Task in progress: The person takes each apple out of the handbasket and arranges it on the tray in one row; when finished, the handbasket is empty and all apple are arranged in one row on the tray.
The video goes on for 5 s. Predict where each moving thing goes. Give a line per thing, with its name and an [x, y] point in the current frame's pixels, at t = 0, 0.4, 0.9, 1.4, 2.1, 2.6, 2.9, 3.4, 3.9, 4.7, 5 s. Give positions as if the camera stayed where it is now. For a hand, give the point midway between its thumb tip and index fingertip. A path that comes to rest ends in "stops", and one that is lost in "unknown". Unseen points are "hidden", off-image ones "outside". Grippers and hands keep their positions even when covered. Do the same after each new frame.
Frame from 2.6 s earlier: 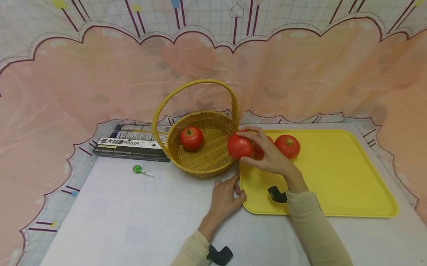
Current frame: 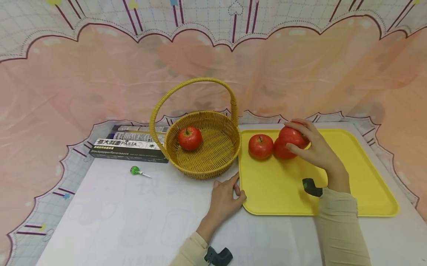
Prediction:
red apple: [293, 137] [303, 138] [308, 140] [313, 141] [312, 144] stops
right hand: [282, 136] [291, 135] [296, 136] [301, 138] [302, 139] [301, 140] [302, 139] [301, 138] [298, 128] [249, 136] [238, 137]

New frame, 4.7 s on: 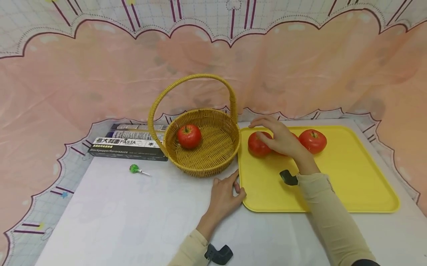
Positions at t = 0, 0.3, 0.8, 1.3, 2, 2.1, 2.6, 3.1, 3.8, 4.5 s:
right hand: [249, 133] [237, 134] [219, 129] [203, 128] [190, 130] [189, 131] [182, 135] [178, 140] [178, 143] [179, 137]

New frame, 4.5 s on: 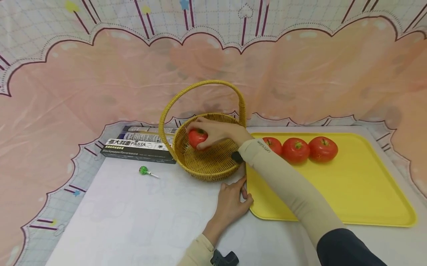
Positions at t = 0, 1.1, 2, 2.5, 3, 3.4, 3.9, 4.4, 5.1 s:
red apple: [198, 138] [211, 136] [225, 137] [233, 139] [244, 147] [254, 146] [268, 143] [277, 140] [297, 135]
right hand: [188, 141] [200, 138] [214, 136] [224, 137] [235, 145] [247, 144] [257, 142] [266, 138] [286, 131]

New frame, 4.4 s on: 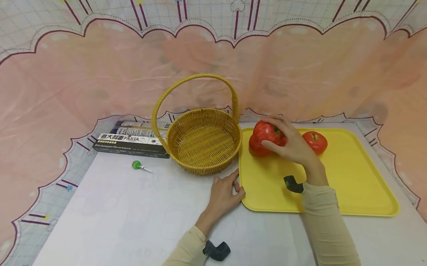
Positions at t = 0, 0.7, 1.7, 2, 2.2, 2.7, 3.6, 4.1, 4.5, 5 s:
red apple: [268, 134] [288, 129] [306, 126] [310, 125] [314, 125] [320, 126] [332, 128] [337, 130] [340, 133] [340, 138]
right hand: [258, 132] [277, 125] [297, 120] [301, 120] [304, 119] [311, 119] [325, 119] [331, 120] [335, 122] [335, 127]

